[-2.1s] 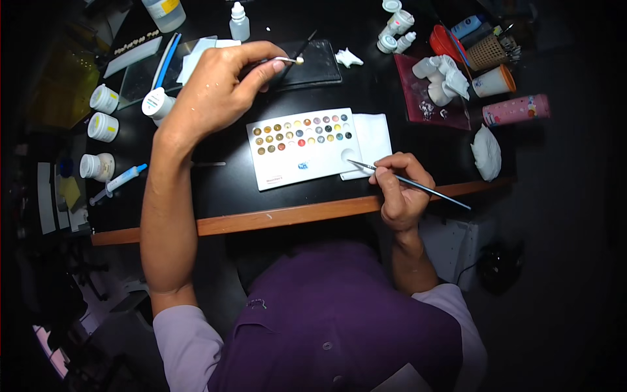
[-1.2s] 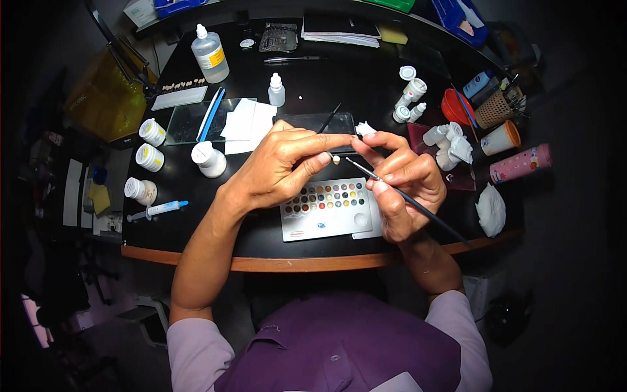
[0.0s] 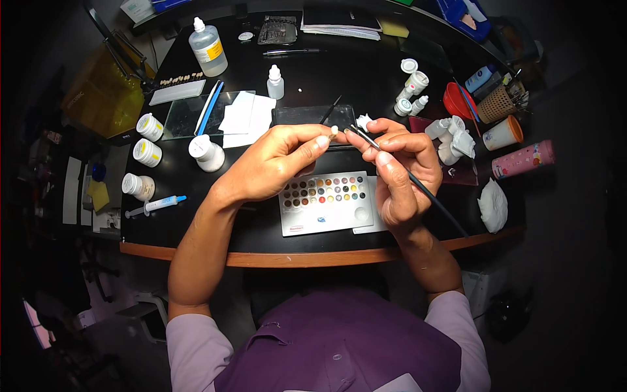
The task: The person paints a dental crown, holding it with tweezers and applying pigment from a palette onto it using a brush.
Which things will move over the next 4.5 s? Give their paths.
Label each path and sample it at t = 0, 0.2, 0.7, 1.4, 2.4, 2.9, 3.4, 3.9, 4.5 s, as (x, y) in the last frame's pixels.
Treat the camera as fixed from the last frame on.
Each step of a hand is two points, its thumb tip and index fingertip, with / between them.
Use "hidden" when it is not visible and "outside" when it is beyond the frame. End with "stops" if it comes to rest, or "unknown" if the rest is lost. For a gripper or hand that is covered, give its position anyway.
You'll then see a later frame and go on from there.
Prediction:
long dark-handled paintbrush: (412, 178) (416, 190) (406, 212) (407, 211) (413, 207) (410, 212) (410, 211) (408, 214) (405, 218)
metal tweezers: (330, 138) (335, 151) (336, 163) stops
small ivory dental crown: (334, 129) (343, 158) (344, 170) stops
left hand: (329, 138)/(346, 143) (328, 152)/(345, 134) (326, 164)/(344, 148) stops
right hand: (376, 157)/(383, 144) (380, 171)/(387, 162) (369, 188)/(381, 190) (369, 186)/(381, 188) (367, 182)/(382, 185) (365, 183)/(380, 187) stops

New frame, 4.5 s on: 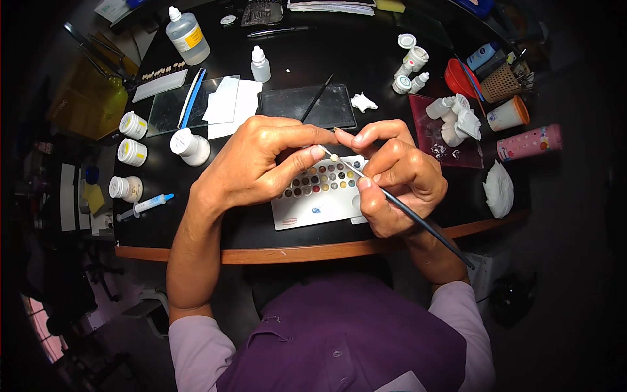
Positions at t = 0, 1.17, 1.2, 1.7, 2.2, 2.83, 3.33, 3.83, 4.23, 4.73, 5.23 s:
long dark-handled paintbrush: (408, 212) (394, 194) (394, 194) (396, 200) (397, 202) (393, 204) (393, 203) (392, 204) (396, 204) (432, 175) (427, 181)
metal tweezers: (325, 150) (333, 121) (333, 121) (338, 122) (336, 124) (335, 123) (335, 122) (335, 123) (336, 124) (332, 141) (331, 144)
small ivory dental crown: (334, 157) (347, 118) (347, 118) (353, 120) (351, 120) (351, 120) (350, 121) (348, 119) (349, 120) (343, 149) (342, 151)
left hand: (315, 151)/(330, 137) (328, 127)/(335, 112) (329, 127)/(336, 111) (331, 131)/(337, 116) (331, 133)/(336, 116) (331, 133)/(336, 117) (329, 129)/(337, 116) (330, 129)/(336, 120) (329, 128)/(336, 118) (321, 141)/(331, 138) (323, 146)/(331, 143)
right hand: (359, 174)/(379, 181) (353, 144)/(374, 152) (354, 143)/(374, 151) (357, 145)/(376, 153) (358, 144)/(377, 153) (357, 148)/(376, 157) (355, 151)/(374, 157) (354, 149)/(373, 155) (359, 156)/(374, 162) (387, 154)/(403, 153) (381, 165)/(396, 164)

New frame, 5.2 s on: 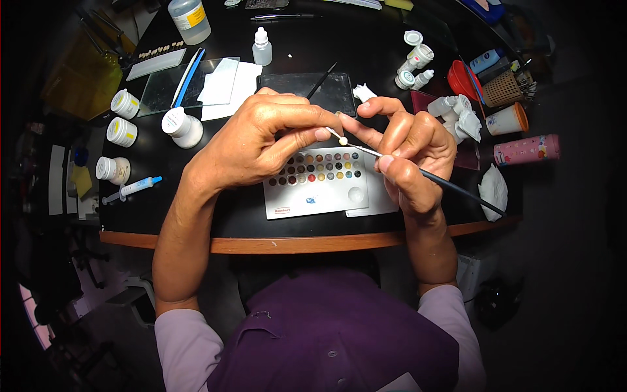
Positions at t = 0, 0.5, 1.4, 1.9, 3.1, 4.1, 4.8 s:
long dark-handled paintbrush: (430, 176) (421, 180) (424, 187) (422, 191) (419, 221) (416, 226) (424, 182)
metal tweezers: (332, 132) (332, 133) (331, 135) (330, 137) (321, 115) (324, 121) (332, 138)
small ivory dental crown: (343, 140) (341, 141) (342, 143) (341, 145) (332, 118) (335, 124) (342, 145)
left hand: (323, 133)/(332, 131) (322, 134)/(331, 134) (324, 137)/(329, 134) (323, 138)/(328, 136) (307, 115)/(312, 110) (314, 122)/(319, 116) (319, 138)/(329, 127)
right hand: (384, 157)/(399, 157) (379, 157)/(398, 158) (374, 160)/(392, 164) (372, 161)/(394, 169) (381, 199)/(392, 206) (379, 201)/(386, 205) (378, 155)/(388, 159)

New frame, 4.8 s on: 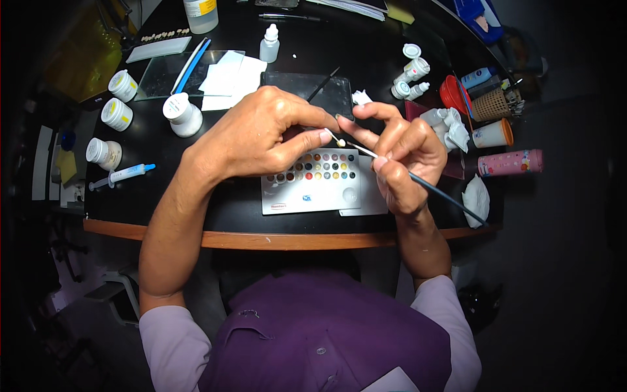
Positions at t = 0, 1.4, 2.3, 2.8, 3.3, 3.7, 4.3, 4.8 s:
long dark-handled paintbrush: (419, 180) (406, 190) (399, 196) (374, 197) (371, 197) (367, 200) (380, 202) (406, 199)
small ivory dental crown: (341, 143) (343, 146) (340, 141) (332, 132) (330, 133) (329, 133) (332, 134) (343, 146)
left hand: (320, 134)/(329, 125) (321, 140)/(325, 130) (314, 136)/(315, 124) (305, 128)/(304, 117) (306, 128)/(305, 115) (304, 128)/(303, 117) (306, 128)/(306, 117) (321, 138)/(326, 127)
right hand: (378, 153)/(387, 157) (370, 161)/(384, 166) (366, 157)/(378, 164) (346, 149)/(359, 161) (341, 149)/(356, 161) (338, 153)/(353, 165) (345, 157)/(359, 165) (371, 165)/(386, 170)

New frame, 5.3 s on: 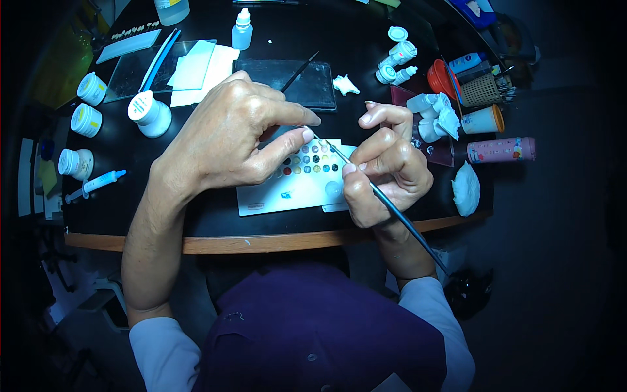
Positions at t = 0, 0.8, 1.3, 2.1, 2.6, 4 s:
long dark-handled paintbrush: (390, 205) (386, 210) (389, 208) (390, 208) (401, 201) (411, 185)
left hand: (299, 132)/(301, 121) (298, 134)/(307, 122) (302, 136)/(309, 125) (302, 134)/(310, 125) (301, 134)/(312, 124) (305, 139)/(314, 130)
right hand: (346, 164)/(367, 170) (345, 167)/(365, 174) (347, 165)/(367, 172) (349, 167)/(369, 174) (359, 167)/(378, 174) (364, 159)/(379, 164)

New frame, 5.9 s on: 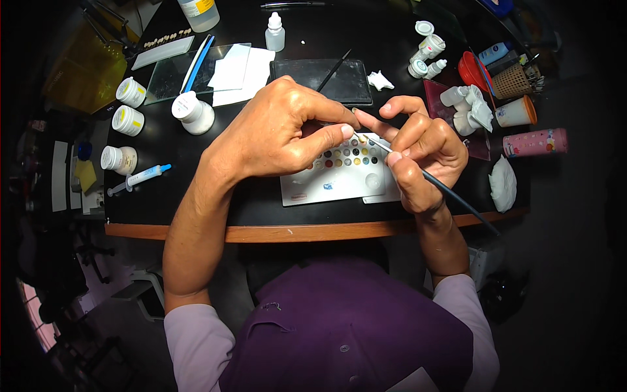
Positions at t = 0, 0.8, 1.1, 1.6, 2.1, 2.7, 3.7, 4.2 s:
long dark-handled paintbrush: (435, 182) (437, 186) (438, 184) (436, 175) (434, 182) (429, 198) (431, 212) (438, 207)
metal tweezers: (355, 134) (355, 135) (356, 135) (356, 126) (356, 130) (344, 103) (341, 91) (346, 95)
small ivory dental crown: (362, 139) (363, 141) (363, 140) (364, 125) (363, 127) (356, 101) (352, 88) (358, 92)
left hand: (341, 129)/(352, 119) (336, 128)/(346, 123) (337, 128)/(346, 122) (346, 126)/(351, 124) (348, 126)/(342, 131) (336, 101)/(315, 110) (328, 94)/(318, 93) (337, 93)/(317, 103)
right hand: (392, 150)/(404, 160) (388, 153)/(403, 162) (389, 152)/(405, 161) (401, 147)/(415, 148) (391, 144)/(408, 152) (398, 174)/(407, 169) (394, 192)/(395, 185) (408, 186)/(407, 178)

